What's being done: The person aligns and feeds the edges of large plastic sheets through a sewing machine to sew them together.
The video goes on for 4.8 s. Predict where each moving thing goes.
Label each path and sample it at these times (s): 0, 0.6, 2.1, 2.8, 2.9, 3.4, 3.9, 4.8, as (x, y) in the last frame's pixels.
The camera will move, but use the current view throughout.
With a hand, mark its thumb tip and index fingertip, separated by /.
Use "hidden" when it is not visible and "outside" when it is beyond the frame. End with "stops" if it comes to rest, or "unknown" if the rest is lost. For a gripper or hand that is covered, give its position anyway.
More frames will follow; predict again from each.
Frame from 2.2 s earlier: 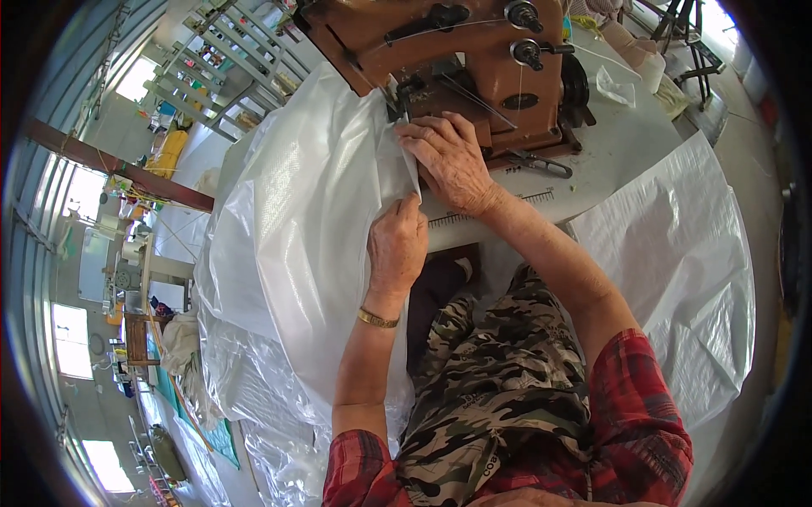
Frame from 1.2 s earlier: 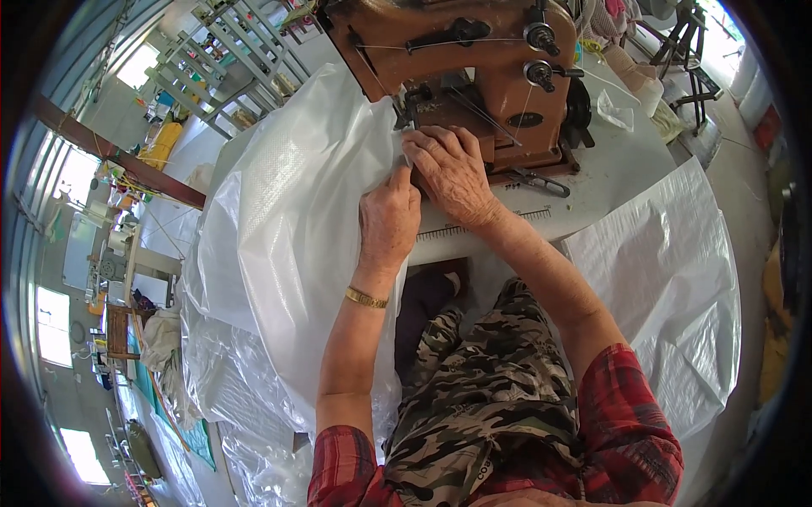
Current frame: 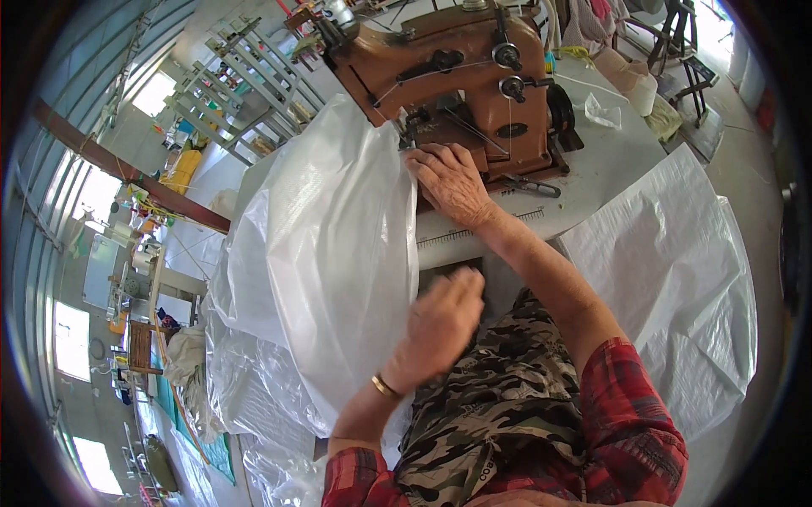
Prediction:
large white woven plastic sheet: (332, 253) (338, 278) (340, 270) (340, 270) (340, 270) (340, 270) (361, 259) (320, 278)
left hand: (476, 304)/(478, 278) (531, 412)/(538, 401) (523, 400)/(532, 387) (495, 399)/(506, 384) (476, 396)/(488, 379) (217, 228)/(219, 216) (328, 227)/(322, 226) (357, 311)/(364, 288)
right hand: (424, 183)/(412, 163) (437, 195)/(420, 169) (356, 131)/(384, 123) outside/(337, 4) outside/(335, 7) (346, 56)/(342, 38) (454, 218)/(465, 215) (419, 350)/(416, 343)

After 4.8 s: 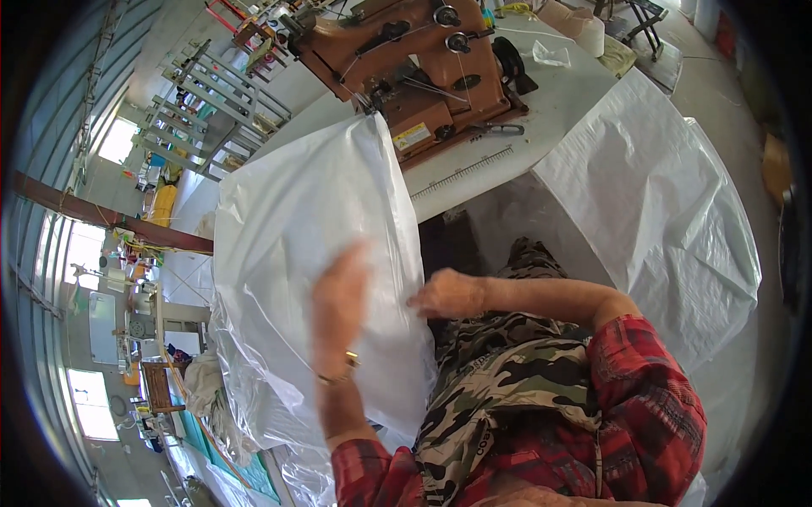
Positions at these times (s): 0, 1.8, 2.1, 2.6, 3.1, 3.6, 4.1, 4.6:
large white woven plastic sheet: (317, 266) (349, 285) (358, 283) (320, 268) (320, 277) (336, 270) (327, 278) (331, 267)
left hand: (359, 274)/(361, 250) (368, 381)/(364, 384) (401, 310)/(405, 311) (273, 360)/(278, 358) (324, 339)/(321, 340) (309, 293)/(307, 253) (277, 248)/(273, 215) (389, 292)/(380, 280)
right hand: (426, 309)/(422, 303) (453, 341)/(469, 334) (460, 354)/(487, 342) (494, 320)/(513, 317) (468, 336)/(470, 338) (422, 253)/(413, 241) (391, 280)/(384, 290) (423, 210)/(386, 219)

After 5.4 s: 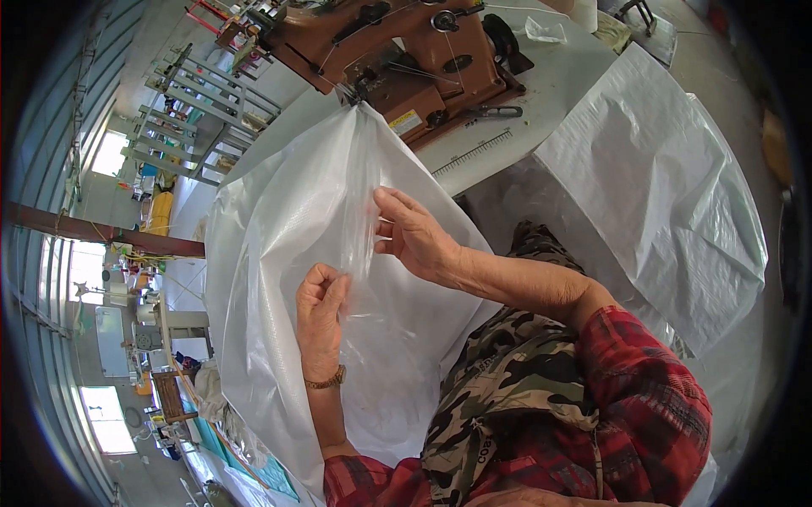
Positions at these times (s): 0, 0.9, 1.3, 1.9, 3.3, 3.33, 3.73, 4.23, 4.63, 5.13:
large white woven plastic sheet: (336, 260) (334, 266) (336, 270) (320, 276) (353, 273) (356, 274) (340, 269) (346, 270) (339, 280) (335, 282)
left hand: (346, 278)/(340, 292) (368, 289)/(361, 292) (351, 290)/(349, 291) (360, 301)/(362, 275) (373, 208)/(368, 232) (381, 219)/(377, 240) (410, 244)/(409, 260) (408, 239)/(411, 249) (378, 244)/(399, 243) (343, 249)/(391, 235)
right hand: (381, 192)/(367, 196) (447, 240)/(454, 261) (475, 246)/(484, 260) (447, 240)/(450, 243) (385, 127)/(382, 119) (392, 133)/(391, 123) (473, 252)/(472, 246) (461, 264)/(467, 270) (418, 282)/(429, 271) (422, 290)/(427, 274)

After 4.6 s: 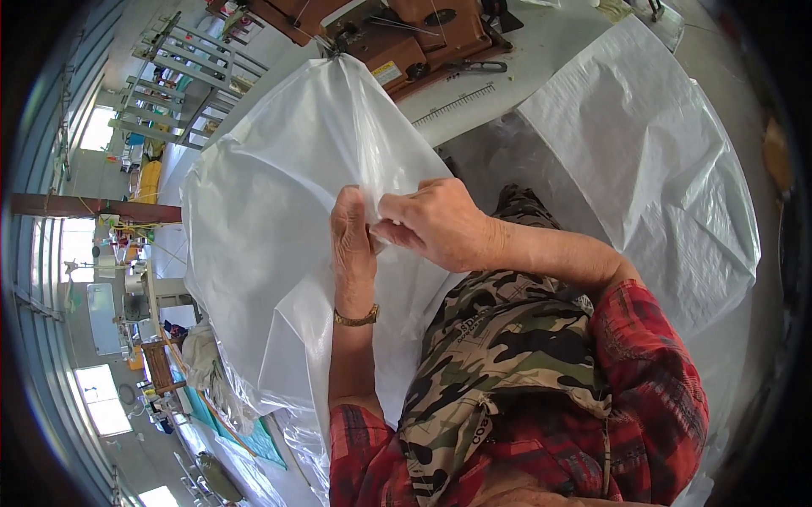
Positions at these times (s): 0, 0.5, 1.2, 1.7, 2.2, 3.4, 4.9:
large white woven plastic sheet: (307, 228) (304, 231) (304, 225) (302, 229) (300, 229) (292, 237) (259, 215)
left hand: (347, 191)/(372, 193) (312, 196)/(365, 186) (357, 188)/(364, 190) (346, 190)/(355, 190) (342, 191)/(352, 191) (350, 182)/(359, 205) (326, 194)/(320, 199)
right hand: (387, 231)/(399, 220) (393, 241)/(398, 224) (380, 253)/(379, 239) (386, 203)/(388, 217) (353, 213)/(356, 221) (403, 199)/(423, 199) (344, 258)/(339, 250)

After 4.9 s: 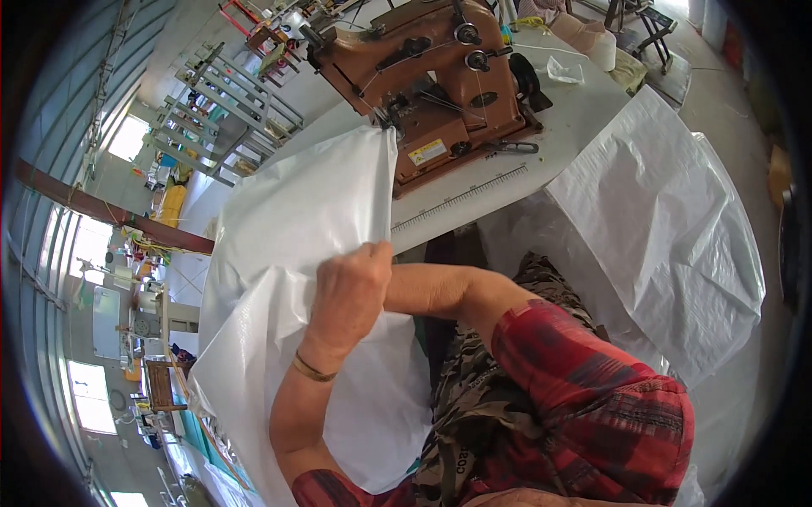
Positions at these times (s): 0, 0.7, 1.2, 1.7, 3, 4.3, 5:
large white woven plastic sheet: (302, 266) (318, 274) stops
left hand: (381, 260)/(375, 264) (403, 284)/(404, 273) (404, 284)/(402, 275) (394, 283)/(392, 274) (404, 290)/(399, 257) (401, 266)/(397, 262) (401, 284)/(399, 249)
right hand: (374, 314)/(370, 306) (402, 157)/(402, 150) (398, 152)/(400, 145) (401, 152)/(403, 151) (395, 151)/(395, 143) (405, 152)/(396, 154) (402, 157)/(399, 153)

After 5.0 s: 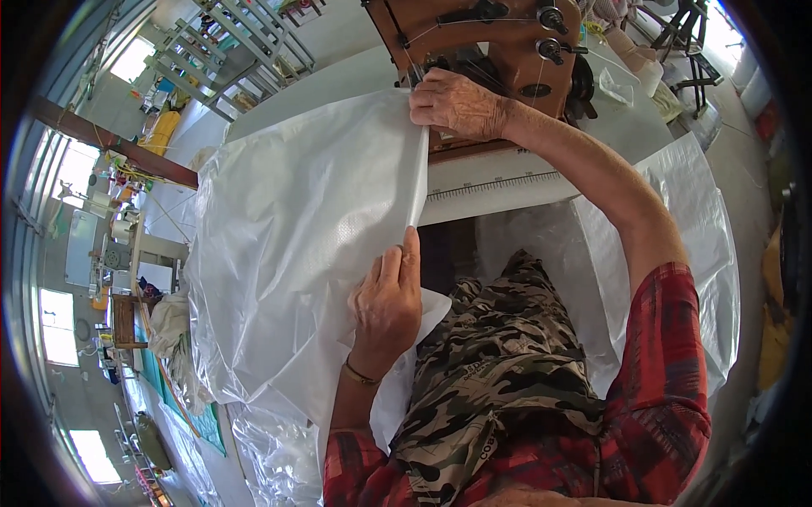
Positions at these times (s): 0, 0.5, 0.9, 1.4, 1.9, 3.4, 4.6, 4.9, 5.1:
large white woven plastic sheet: (308, 238) (306, 241) (306, 241) (305, 246) (306, 244) (310, 244) (317, 245) stops
left hand: (401, 272)/(408, 233) (402, 241)/(394, 217) (415, 242)/(404, 236) (402, 252)/(401, 243) (406, 239)/(401, 230) (420, 237)/(421, 206) (446, 237)/(443, 214) (451, 232)/(450, 208) (448, 223)/(449, 203)
right hand: (428, 126)/(426, 121) (432, 127)/(430, 120) (435, 127)/(431, 120) (422, 192)/(417, 174) (418, 228)/(420, 213) (422, 123)/(424, 123) (433, 133)/(430, 105) (430, 138)/(427, 110) (432, 141)/(425, 107)

